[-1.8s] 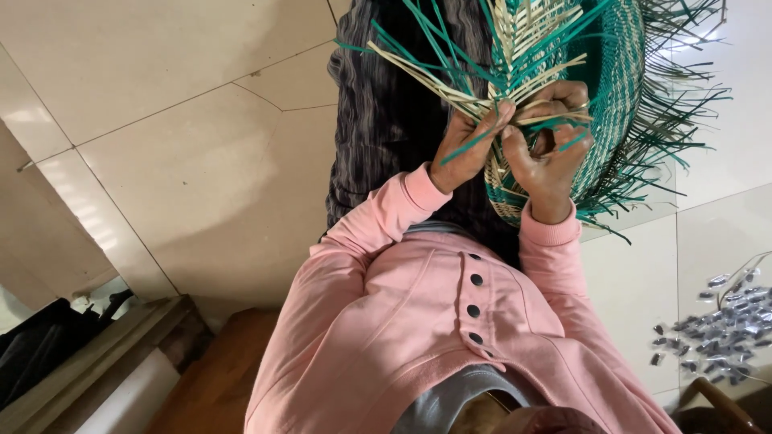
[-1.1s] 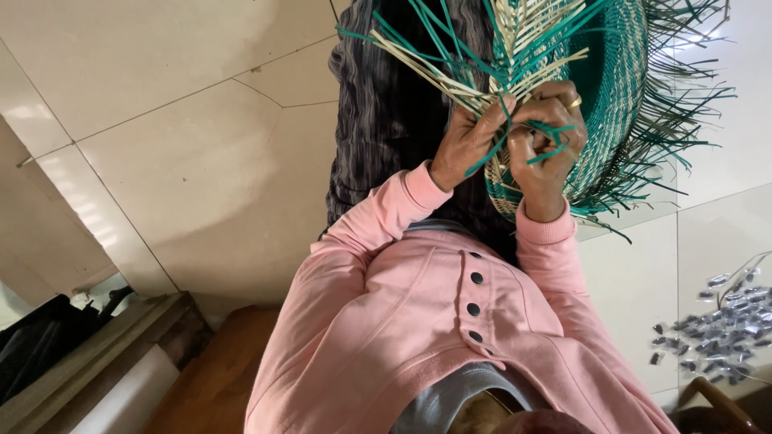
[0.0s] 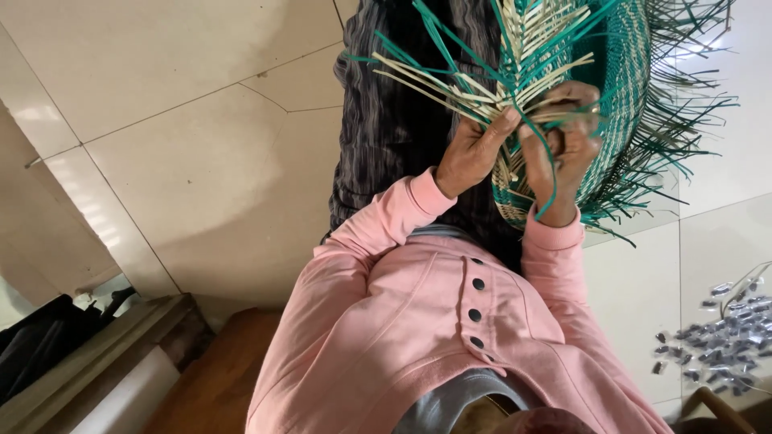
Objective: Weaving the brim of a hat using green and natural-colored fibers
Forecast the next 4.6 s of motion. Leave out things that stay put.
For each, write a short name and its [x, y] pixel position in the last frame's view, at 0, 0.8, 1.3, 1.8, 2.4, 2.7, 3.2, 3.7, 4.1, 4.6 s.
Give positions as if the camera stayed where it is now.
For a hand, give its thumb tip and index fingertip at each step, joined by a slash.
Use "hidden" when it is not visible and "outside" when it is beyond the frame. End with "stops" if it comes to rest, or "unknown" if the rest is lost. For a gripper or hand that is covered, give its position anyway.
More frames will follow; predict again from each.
green and cream woven straw hat: [579, 82] [577, 85] [579, 87] [582, 88] [582, 91] [579, 90] [559, 84] [549, 78] stops
left hand: [513, 116]/[520, 123] [513, 120]/[521, 111] [509, 124]/[519, 112] [515, 121]/[526, 115] [525, 186]/[503, 139] [520, 147]/[515, 153] [497, 111]/[492, 156] [498, 116]/[514, 121] [496, 104]/[512, 138] [496, 102]/[512, 129]
right hand: [521, 120]/[529, 118] [513, 127]/[517, 117] [524, 122]/[532, 121] [525, 121]/[530, 119] [543, 114]/[542, 108] [581, 141]/[577, 75] [500, 126]/[516, 116] [505, 112]/[508, 113] [505, 100]/[506, 108] [519, 111]/[522, 114]

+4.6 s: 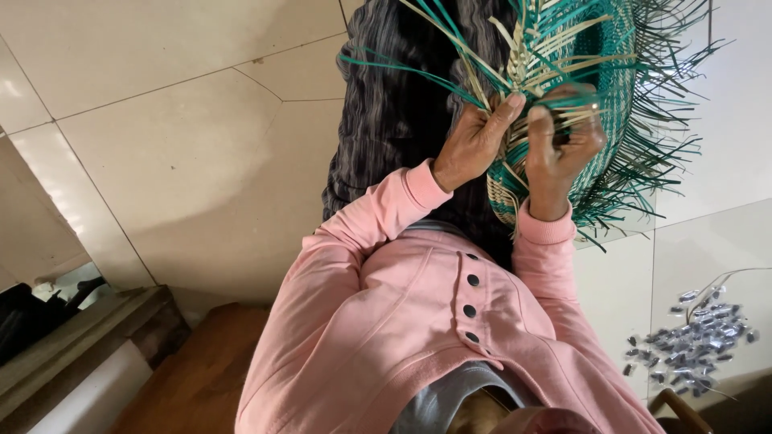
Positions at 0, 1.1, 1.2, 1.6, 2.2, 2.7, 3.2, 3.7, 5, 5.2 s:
green and cream woven straw hat: [567, 82] [575, 86] [573, 86] [574, 81] [572, 87] [573, 83] [577, 82] [577, 85] stops
left hand: [513, 100]/[524, 130] [521, 106]/[534, 107] [517, 106]/[537, 92] [516, 108]/[518, 134] [527, 98]/[529, 100] [518, 91]/[499, 133] [523, 97]/[496, 135] [524, 94]/[509, 131] [526, 102]/[506, 136] [528, 105]/[518, 137]
right hand: [537, 111]/[538, 114] [522, 122]/[531, 116] [523, 120]/[528, 116] [545, 106]/[546, 102] [528, 114]/[543, 110] [522, 109]/[528, 103] [537, 102]/[559, 113] [531, 107]/[539, 102] [518, 127]/[530, 118] [525, 121]/[532, 115]

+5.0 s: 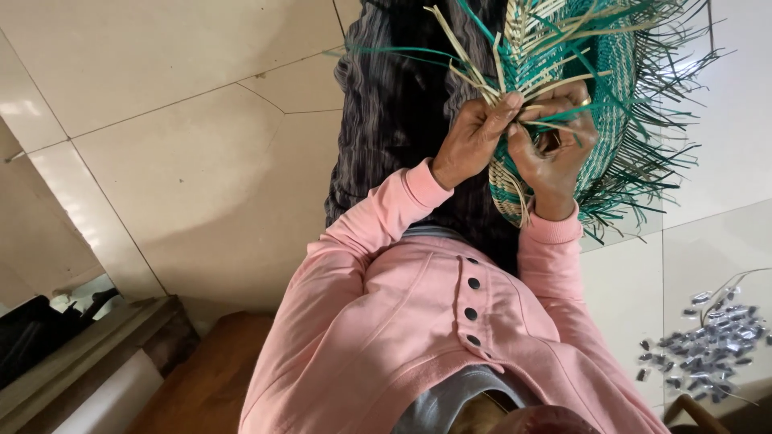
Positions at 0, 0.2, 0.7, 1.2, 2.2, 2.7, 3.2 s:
green and cream woven straw hat: [569, 84] [571, 84] [572, 82] [572, 85] [576, 89] [576, 93] [566, 112]
left hand: [515, 101]/[498, 135] [518, 104]/[511, 136] [516, 104]/[495, 138] [520, 108]/[507, 131] [519, 108]/[495, 134] [526, 118]/[512, 140] [510, 115]/[510, 133]
right hand: [511, 126]/[522, 116] [517, 120]/[524, 114] [528, 110]/[532, 109] [526, 113]/[530, 111] [530, 117]/[546, 132] [539, 114]/[537, 109] [543, 119]/[547, 114]

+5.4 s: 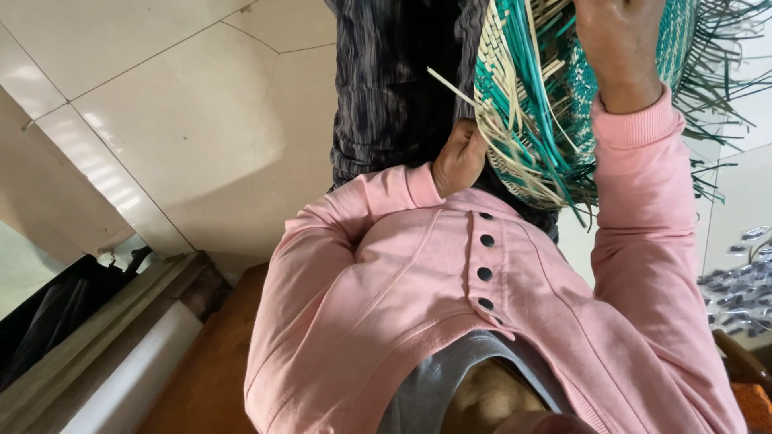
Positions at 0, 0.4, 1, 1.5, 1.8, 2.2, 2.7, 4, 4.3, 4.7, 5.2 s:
green and cream woven straw hat: [585, 66] [583, 63] [585, 52] [590, 44] [597, 33] [609, 11] [603, 13] outside stops
left hand: [488, 125]/[485, 152] [469, 124]/[455, 71] [500, 148]/[495, 90] [494, 114]/[499, 79] [492, 76]/[499, 57] [515, 59]/[516, 38] outside [529, 20]/[549, 20] [523, 21]/[541, 23] [537, 17]/[548, 25] [529, 35]/[543, 8]

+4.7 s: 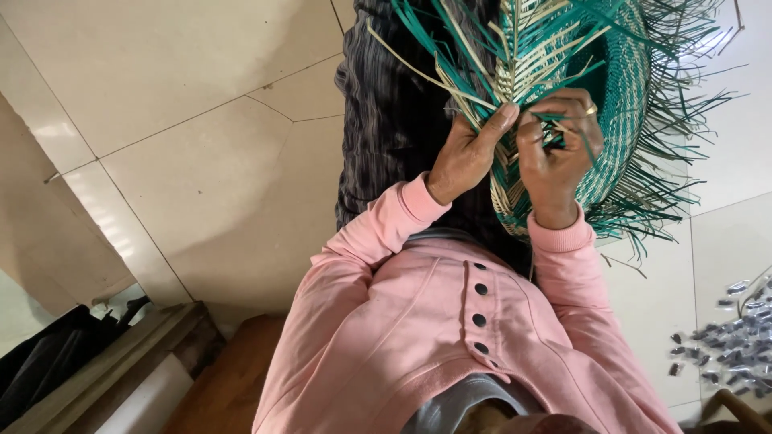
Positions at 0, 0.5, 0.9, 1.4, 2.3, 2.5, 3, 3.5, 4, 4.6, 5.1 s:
left hand: [511, 112]/[521, 116] [506, 122]/[516, 103] [503, 122]/[512, 106] [515, 116]/[510, 75] [510, 113]/[523, 108] [508, 124]/[518, 102] [515, 126]/[530, 129] [509, 138]/[521, 120] [514, 124]/[526, 96] [510, 118]/[530, 104] [521, 104]/[530, 122]
right hand: [532, 113]/[530, 111] [520, 121]/[522, 125] [582, 112]/[579, 98] [515, 138]/[531, 127] [517, 124]/[519, 121] [520, 123]/[520, 121] [522, 135]/[538, 122] [540, 118]/[540, 117] [520, 137]/[536, 115] [525, 116]/[527, 119] [521, 119]/[522, 120]

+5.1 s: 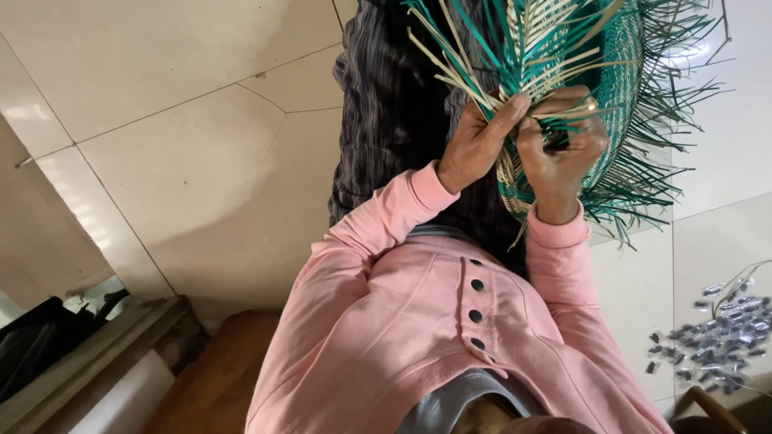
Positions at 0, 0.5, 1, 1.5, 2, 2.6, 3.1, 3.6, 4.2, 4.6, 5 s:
left hand: [527, 100]/[534, 118] [511, 105]/[525, 103] [510, 98]/[516, 119] [508, 95]/[520, 103] [514, 99]/[517, 121] [501, 102]/[521, 99] [512, 97]/[525, 102] [510, 106]/[522, 99] [515, 99]/[522, 107] [515, 104]/[522, 103] [507, 109]/[516, 98]
right hand: [527, 115]/[528, 116] [535, 108]/[540, 93] [527, 100]/[531, 91] [511, 119]/[523, 106] [518, 116]/[525, 106] [523, 107]/[522, 109] [520, 117]/[525, 110] [533, 107]/[538, 99] [527, 102]/[534, 94] [518, 112]/[526, 107] [528, 99]/[529, 98]

